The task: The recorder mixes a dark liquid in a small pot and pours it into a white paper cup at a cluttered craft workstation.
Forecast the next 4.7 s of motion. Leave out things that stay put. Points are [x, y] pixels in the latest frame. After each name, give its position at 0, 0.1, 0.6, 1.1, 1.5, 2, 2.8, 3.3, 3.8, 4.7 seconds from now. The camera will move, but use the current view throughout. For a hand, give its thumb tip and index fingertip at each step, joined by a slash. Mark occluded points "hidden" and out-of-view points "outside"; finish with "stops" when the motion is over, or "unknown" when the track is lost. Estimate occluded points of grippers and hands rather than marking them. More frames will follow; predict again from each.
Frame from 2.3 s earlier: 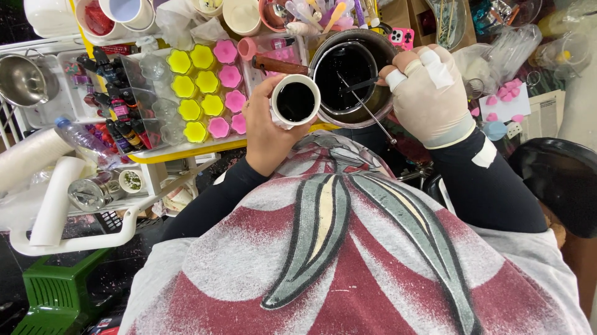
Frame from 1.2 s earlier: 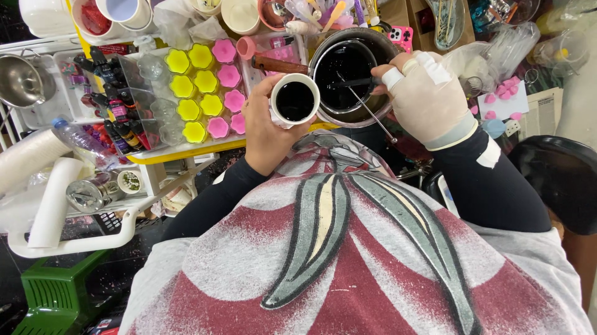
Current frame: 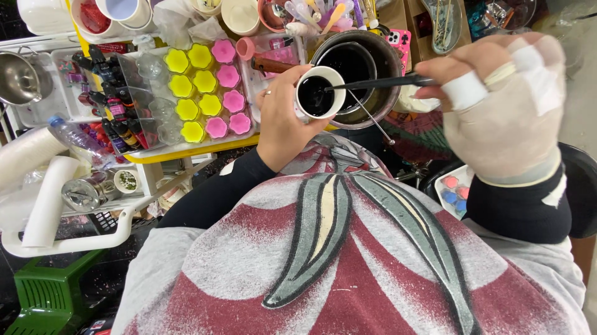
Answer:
white paper cup: [319, 94] [323, 95] [323, 102] [322, 103] [295, 96] [287, 100] [291, 102] [289, 102] [302, 101] [324, 100]
black stirring spatula: [378, 83] [372, 85] [366, 96] [367, 90] [379, 79] [357, 85] [360, 86] [360, 87] [384, 66] [366, 96]
left hand: [329, 114]/[307, 70] [333, 115]/[311, 71] [335, 124]/[313, 79] [333, 126]/[312, 82] [314, 111]/[285, 76] [307, 114]/[275, 79] [309, 116]/[280, 80] [309, 116]/[278, 80] [316, 119]/[290, 79] [336, 121]/[312, 77]
right hand: [437, 92]/[432, 82] [432, 93]/[425, 82] [398, 89]/[404, 81] [402, 87]/[412, 81] [432, 82]/[431, 80] [380, 81]/[382, 79] [381, 87]/[381, 78] [381, 89]/[382, 76] [430, 87]/[428, 74] [409, 94]/[412, 86]

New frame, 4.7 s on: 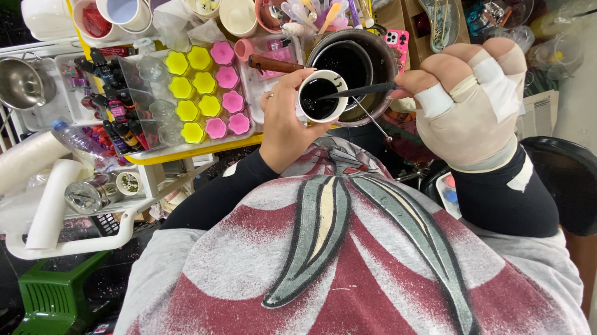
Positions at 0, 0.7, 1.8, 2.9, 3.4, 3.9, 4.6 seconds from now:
white paper cup: [322, 97] [310, 96] [290, 102] [303, 101] [319, 97] [319, 101] [307, 100]
black stirring spatula: [362, 90] [388, 65] [356, 84] [383, 66] [369, 93] [362, 95] [386, 68]
left hand: [333, 118]/[309, 74] [326, 116]/[299, 74] [310, 115]/[280, 82] [318, 116]/[291, 80] [333, 117]/[307, 75] [332, 122]/[306, 79] [324, 116]/[296, 77]
right hand: [404, 87]/[407, 79] [455, 78]/[454, 71] [376, 82]/[379, 73] [420, 86]/[420, 75] [417, 102]/[420, 93] [407, 95]/[409, 86] [443, 79]/[446, 75]

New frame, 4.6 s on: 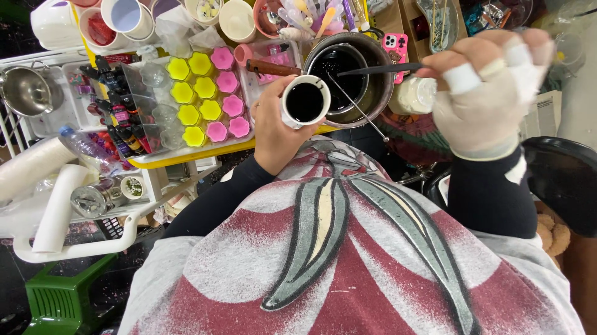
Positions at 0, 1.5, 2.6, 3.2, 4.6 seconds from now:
black stirring spatula: [381, 69] [356, 87] [379, 73] [348, 93] [357, 84]
left hand: [322, 117]/[294, 79] [311, 118]/[280, 79] [321, 113]/[295, 74] [329, 120]/[300, 79] [313, 116]/[283, 80]
right hand: [436, 78]/[439, 74] [378, 87]/[380, 76] [432, 89]/[426, 81] [397, 88]/[391, 83] [384, 84]/[385, 79]

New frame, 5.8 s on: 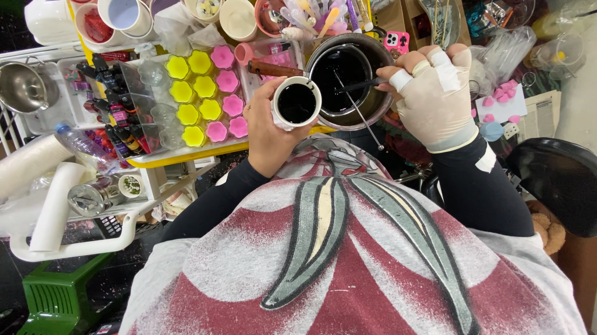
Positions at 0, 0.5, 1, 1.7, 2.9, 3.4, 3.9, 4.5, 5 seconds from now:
white paper cup: [296, 102] [298, 103] [297, 104] [297, 102] [314, 98] [312, 101] [313, 103] [288, 103] [282, 104]
black stirring spatula: [361, 85] [360, 81] [351, 72] [357, 80] [358, 85] [350, 93] [354, 91] [359, 84] [360, 84]
left hand: [313, 118]/[284, 81] [313, 120]/[285, 82] [313, 120]/[284, 83] [314, 119]/[283, 81] [328, 118]/[301, 76] [327, 122]/[301, 81] [327, 125]/[302, 82] [307, 116]/[274, 81] [305, 118]/[268, 83]
right hand: [388, 85]/[386, 76] [391, 77]/[393, 76] [378, 77]/[372, 65] [379, 79]/[385, 67] [404, 86]/[407, 73] [392, 87]/[396, 82] [393, 87]/[407, 88] [383, 80]/[392, 82] [379, 82]/[391, 77]

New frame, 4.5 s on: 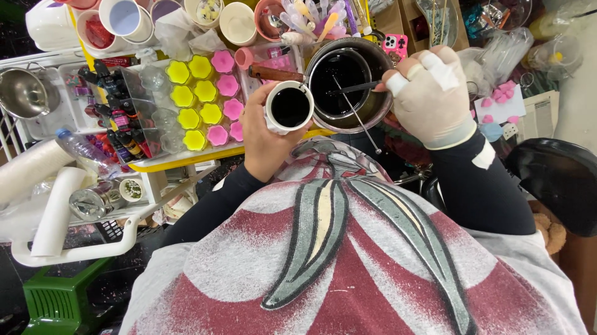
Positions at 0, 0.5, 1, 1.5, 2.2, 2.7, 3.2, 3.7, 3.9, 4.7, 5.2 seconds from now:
white paper cup: [289, 107] [283, 108] [284, 108] [290, 108] [318, 101] [317, 102] [312, 102] [295, 105] [293, 108] [292, 113] [307, 104]
black stirring spatula: [359, 87] [360, 88] [360, 88] [372, 83] [368, 94] [363, 99] [392, 77] [362, 90] [361, 93] [360, 95] [384, 73]
left hand: [308, 120]/[275, 86] [305, 122]/[269, 88] [306, 122]/[272, 87] [307, 121]/[277, 87] [330, 120]/[305, 80] [331, 122]/[305, 80] [327, 121]/[299, 80] [312, 120]/[282, 84] [312, 122]/[280, 86] [312, 126]/[282, 91] [319, 122]/[293, 82]
right hand: [383, 84]/[392, 85] [379, 86]/[391, 80] [375, 91]/[389, 79] [396, 85]/[411, 75] [416, 105]/[416, 89] [402, 99]/[406, 96] [454, 90]/[454, 91] [384, 89]/[389, 94] [379, 94]/[390, 95] [378, 99]/[389, 89] [434, 91]/[442, 79]

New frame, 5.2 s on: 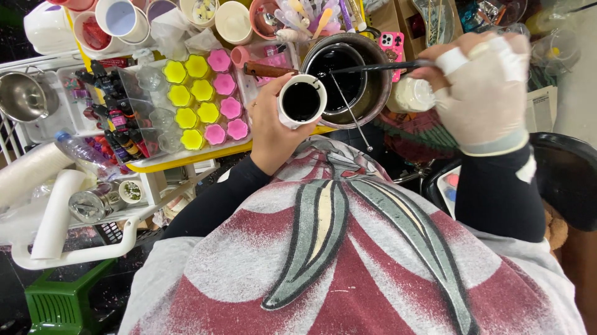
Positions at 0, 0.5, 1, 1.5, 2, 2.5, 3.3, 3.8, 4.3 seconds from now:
white paper cup: [302, 100] [319, 93] [315, 96] [290, 94] [281, 101] [283, 100] [287, 101] [295, 98] [314, 90]
black stirring spatula: [378, 67] [368, 87] [360, 91] [371, 78] [351, 84] [354, 81] [355, 84] [375, 67] [369, 78]
left hand: [315, 118]/[288, 78] [331, 114]/[305, 70] [328, 115]/[302, 73] [309, 110]/[279, 74] [303, 116]/[266, 79] [304, 114]/[269, 78] [305, 114]/[273, 79] [311, 116]/[282, 77] [328, 111]/[300, 69]
right hand: [429, 83]/[436, 71] [413, 93]/[417, 81] [397, 85]/[401, 83] [407, 71]/[409, 80] [370, 78]/[383, 79] [379, 80]/[382, 72] [376, 83]/[385, 73] [416, 71]/[424, 65] [429, 87]/[427, 73]

